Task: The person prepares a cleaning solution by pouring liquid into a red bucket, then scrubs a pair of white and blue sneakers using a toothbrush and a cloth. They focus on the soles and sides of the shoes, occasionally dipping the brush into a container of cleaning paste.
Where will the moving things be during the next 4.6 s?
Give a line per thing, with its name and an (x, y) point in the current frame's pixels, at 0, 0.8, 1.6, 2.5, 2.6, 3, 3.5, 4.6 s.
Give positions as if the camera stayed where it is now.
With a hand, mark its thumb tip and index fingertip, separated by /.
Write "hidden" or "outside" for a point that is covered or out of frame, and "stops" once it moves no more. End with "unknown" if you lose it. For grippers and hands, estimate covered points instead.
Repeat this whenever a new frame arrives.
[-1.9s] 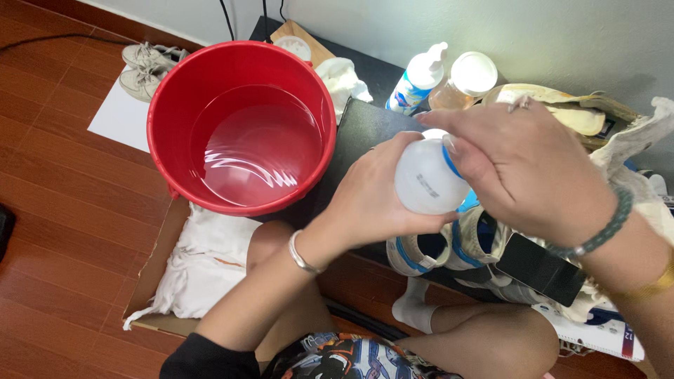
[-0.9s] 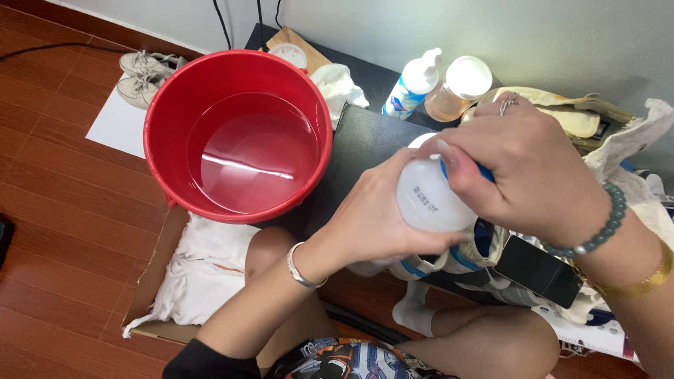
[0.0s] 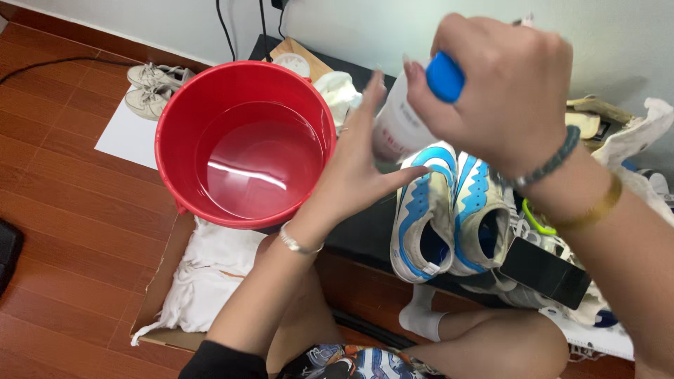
white bottle with blue cap: (411, 114) (444, 54) (378, 39) (380, 65) stops
white and blue sneaker: (423, 213) (423, 213) (423, 213) (411, 207) (409, 217) (392, 226) (376, 188) (389, 199)
white and blue sneaker: (481, 211) (481, 211) (481, 211) (479, 212) (478, 223) (497, 235) (475, 211) (488, 212)
left hand: (423, 166)/(381, 75) (371, 163)/(340, 110) (408, 217)/(408, 179) (400, 243)/(406, 186) (392, 244)/(404, 189) (365, 221)/(368, 181) (384, 202)/(397, 181) (390, 207)/(410, 186)
right hand: (421, 64)/(455, 64) (413, 71)/(472, 18) (364, 19)/outside (453, 240)/(475, 201) (447, 269)/(470, 243) (490, 273)/(497, 268) (508, 271)/(487, 242) (520, 277)/(498, 249)

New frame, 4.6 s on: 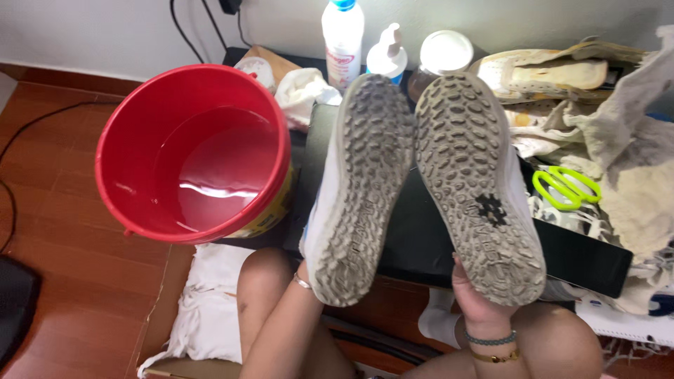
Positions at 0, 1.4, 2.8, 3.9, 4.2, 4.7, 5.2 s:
white and blue sneaker: (358, 189) (475, 165) stops
white and blue sneaker: (479, 189) (573, 192) (386, 189) (392, 173) (397, 170) (401, 171) (416, 167)
left hand: (355, 197)/(375, 172) (472, 182)/(460, 161) (368, 284)/(366, 262) (331, 137)/(331, 139) (326, 158)/(321, 140) (343, 153)/(339, 129) (347, 182)/(372, 180)
right hand: (532, 259)/(502, 230) (594, 283)/(572, 264) (394, 243)/(430, 243) (391, 240)/(426, 226) (404, 238)/(445, 226) (403, 241)/(443, 230) (427, 244)/(475, 237)

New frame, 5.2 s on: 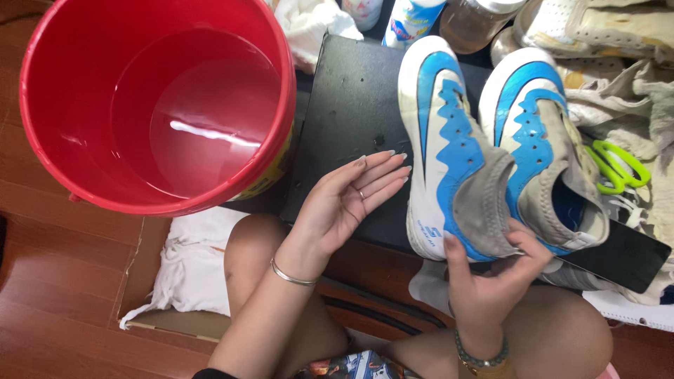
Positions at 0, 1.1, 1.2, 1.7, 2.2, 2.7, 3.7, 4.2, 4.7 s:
white and blue sneaker: (453, 149) (420, 176) (413, 187) (415, 200) (422, 188) (429, 187) (435, 180) stops
left hand: (357, 159)/(387, 157) (356, 158)/(355, 123) (341, 153)/(360, 126) (413, 209)/(380, 135) (415, 208)/(387, 133) (418, 211)/(390, 136) (423, 212)/(392, 136) (420, 209)/(393, 133) (418, 209)/(391, 134)
right hand: (448, 240)/(508, 237) (483, 275)/(459, 242) (469, 286)/(446, 252) (437, 290)/(412, 267) (492, 294)/(481, 298) (451, 262)/(456, 276) (454, 251)/(456, 267) (451, 253)/(456, 269) (448, 251)/(453, 268)

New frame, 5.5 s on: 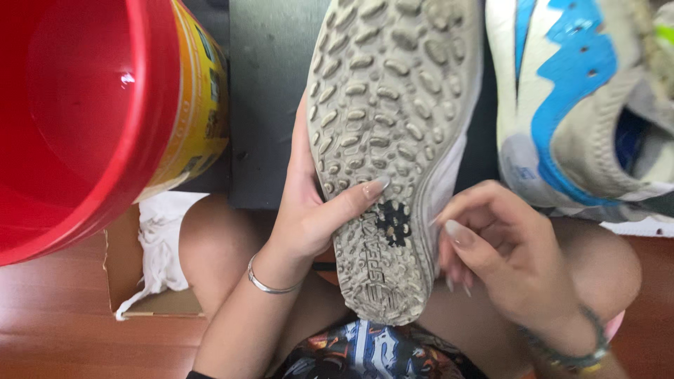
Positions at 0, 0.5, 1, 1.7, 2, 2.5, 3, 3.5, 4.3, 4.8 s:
white and blue sneaker: (390, 147) (383, 151) (372, 153) (343, 177) (342, 178) (339, 140) (363, 156) (363, 180) (323, 149) (327, 145)
left hand: (377, 188)/(333, 84) (390, 155)/(321, 32) (364, 140)/(316, 56) (375, 160)/(368, 85) (351, 166)/(330, 85) (355, 222)/(374, 110) (353, 210)/(332, 131) (342, 207)/(338, 133) (297, 207)/(241, 180) unknown
right hand: (448, 232)/(446, 221) (381, 215)/(430, 132) (366, 207)/(413, 143) (393, 244)/(444, 180) (392, 283)/(427, 216) (358, 261)/(336, 213) (373, 230)/(390, 188) (444, 295)/(463, 250) (565, 311)/(561, 315) (535, 304)/(536, 303)

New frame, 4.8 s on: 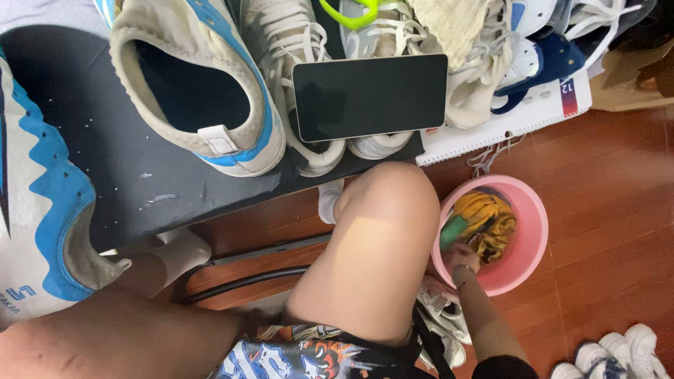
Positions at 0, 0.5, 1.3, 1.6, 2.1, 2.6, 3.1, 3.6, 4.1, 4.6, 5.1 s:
white and blue sneaker: (15, 163) (22, 158) outside outside hidden hidden hidden hidden hidden hidden hidden
black and purple toothbrush: hidden hidden hidden hidden (455, 193) (19, 159) (26, 163) (18, 187) (10, 210) (94, 203) (106, 194)
right hand: (455, 240)/(457, 238) (488, 280)/(493, 255) (473, 258)/(479, 235) (484, 244)/(496, 225) (459, 225)/(444, 187) outside outside outside outside (36, 143)/(25, 171) (22, 213)/(1, 220)

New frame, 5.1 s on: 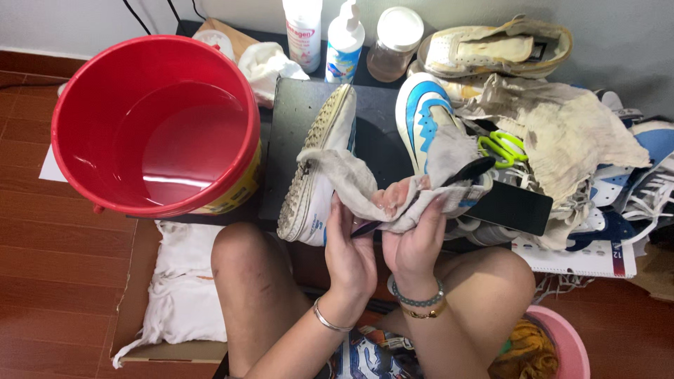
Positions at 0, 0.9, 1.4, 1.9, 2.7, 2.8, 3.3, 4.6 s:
white and blue sneaker: (316, 166) (316, 166) (316, 166) (316, 166) (316, 166) (316, 166) (322, 129) (287, 131)
black and purple toothbrush: (421, 200) (380, 204) (359, 221) (320, 211) (282, 236) (279, 241) (314, 253) (283, 240)
off-white cleaning cloth: (405, 189) (397, 229) (388, 230) (497, 247) (389, 171) (373, 167) (409, 196) (482, 143)
left hand: (332, 207)/(348, 183) (378, 233)/(379, 223) (362, 211)/(375, 216) (320, 204)/(338, 208) (282, 225)/(292, 225) (280, 234)/(289, 236) (306, 247)/(316, 256) (279, 232)/(288, 223)
right hand: (436, 197)/(407, 196) (364, 264)/(365, 234) (385, 258)/(374, 262) (490, 259)/(506, 224) (390, 189)/(412, 157) (385, 183)/(413, 145) (453, 219)/(446, 189) (271, 106)/(303, 101)

